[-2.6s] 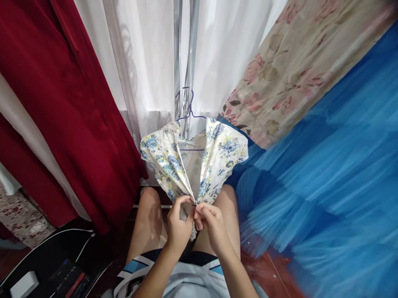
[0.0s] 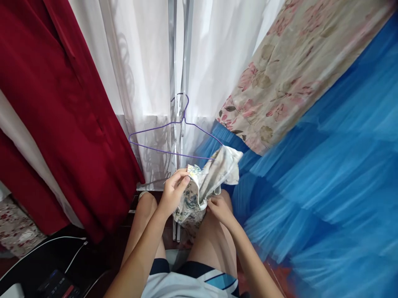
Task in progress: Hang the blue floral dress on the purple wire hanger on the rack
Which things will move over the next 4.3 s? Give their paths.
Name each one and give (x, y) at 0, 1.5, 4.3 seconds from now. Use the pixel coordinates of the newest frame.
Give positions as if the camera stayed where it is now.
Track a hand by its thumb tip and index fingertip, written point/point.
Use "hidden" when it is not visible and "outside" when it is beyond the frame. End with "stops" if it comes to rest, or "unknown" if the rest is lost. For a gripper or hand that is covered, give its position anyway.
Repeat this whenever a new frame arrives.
blue floral dress: (202, 186) (172, 204) (184, 175)
left hand: (188, 177)/(191, 178) (133, 158)/(136, 157) (153, 130)/(156, 129)
right hand: (208, 199)/(211, 203) (196, 207)/(190, 204) (226, 150)/(218, 152)

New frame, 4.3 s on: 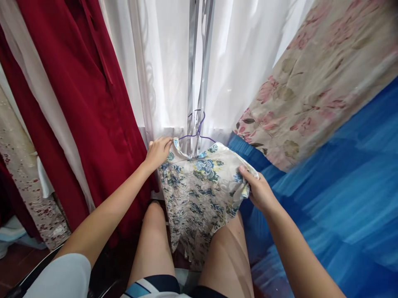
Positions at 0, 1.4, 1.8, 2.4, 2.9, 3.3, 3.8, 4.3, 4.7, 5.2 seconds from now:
blue floral dress: (200, 190) (176, 190) (184, 202) (183, 195) (185, 195) (188, 192) (187, 191) stops
purple wire hanger: (198, 141) hidden (188, 151) stops
right hand: (244, 167)/(236, 168) (200, 243)/(192, 234) (203, 221)/(207, 228) (195, 227)/(198, 224) (197, 225)/(200, 233) (190, 242)/(196, 249) (188, 239)/(187, 240) (193, 234)/(193, 235) (203, 224)/(203, 226) (201, 197)/(201, 198)

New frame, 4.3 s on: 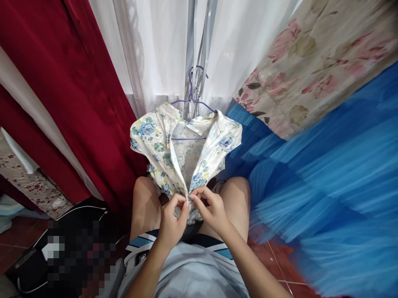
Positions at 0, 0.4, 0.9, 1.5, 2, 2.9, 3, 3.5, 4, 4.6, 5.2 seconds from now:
blue floral dress: (187, 159) (186, 161) (184, 159) (183, 157) (182, 156) (193, 157) (194, 156) (190, 151) (202, 154) (201, 187) (209, 205)
left hand: (188, 204)/(188, 207) (191, 208)/(192, 211) (188, 207)/(188, 210) (188, 207)/(188, 212) (189, 206)/(188, 212) (205, 125)/(206, 126) (204, 124)/(203, 125) (134, 108)/(136, 111) (154, 148)/(154, 150) (199, 152)/(201, 153) (208, 178)/(212, 179)
right hand: (192, 198)/(192, 199) (203, 189)/(202, 190) (201, 165)/(201, 166) (205, 122)/(208, 125) (214, 112)/(216, 117) (210, 126)/(209, 132) (206, 128)/(205, 133) (202, 147)/(203, 150) (209, 164)/(209, 168) (208, 175)/(205, 174) (213, 184)/(208, 177)

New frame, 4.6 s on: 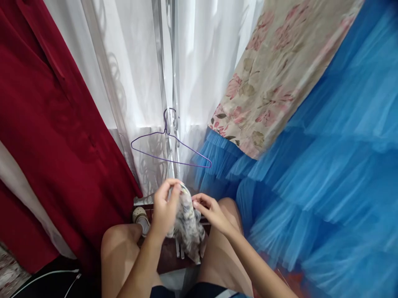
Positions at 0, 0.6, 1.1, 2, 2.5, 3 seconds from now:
blue floral dress: (188, 219) (198, 240) (193, 192) (178, 186) (177, 184) (178, 191)
left hand: (180, 183)/(183, 183) (193, 208)/(199, 208) (165, 208)/(160, 214) (134, 160)/(136, 160) (135, 145)/(141, 138) (136, 142)/(134, 145)
right hand: (195, 203)/(192, 202) (198, 215)/(194, 206) (206, 134)/(211, 144) (189, 146)/(188, 151) (190, 146)/(188, 152) (225, 146)/(211, 152)

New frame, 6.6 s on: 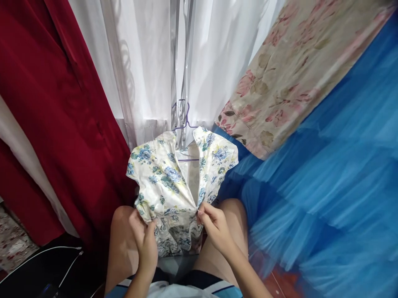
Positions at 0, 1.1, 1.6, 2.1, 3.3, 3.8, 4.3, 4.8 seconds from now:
blue floral dress: (180, 184) (188, 183) (182, 181) (179, 182) (187, 168) (205, 185) (205, 219) (195, 213)
left hand: (154, 219)/(145, 206) (181, 237)/(182, 242) (177, 234)/(179, 239) (179, 241)/(181, 245) (128, 140)/(130, 145) (189, 178)/(189, 182) (209, 198)/(209, 194) (170, 203)/(159, 205)
right hand: (199, 211)/(202, 224) (190, 221)/(195, 233) (190, 192)/(193, 200) (196, 135)/(196, 140) (204, 168)/(207, 173) (223, 191)/(228, 194) (199, 232)/(197, 225) (224, 196)/(220, 196)

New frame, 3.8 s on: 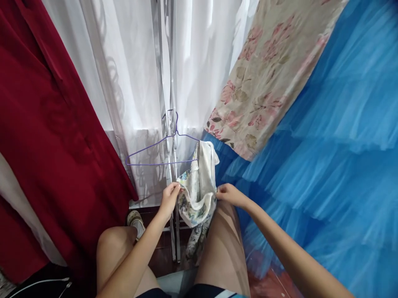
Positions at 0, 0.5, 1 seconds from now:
blue floral dress: (199, 190) (201, 225) (191, 220)
left hand: (182, 185)/(183, 188) (203, 203)/(203, 199) (165, 213)/(154, 217)
right hand: (217, 194)/(222, 197) (196, 240)/(194, 232) (217, 199)/(214, 200)

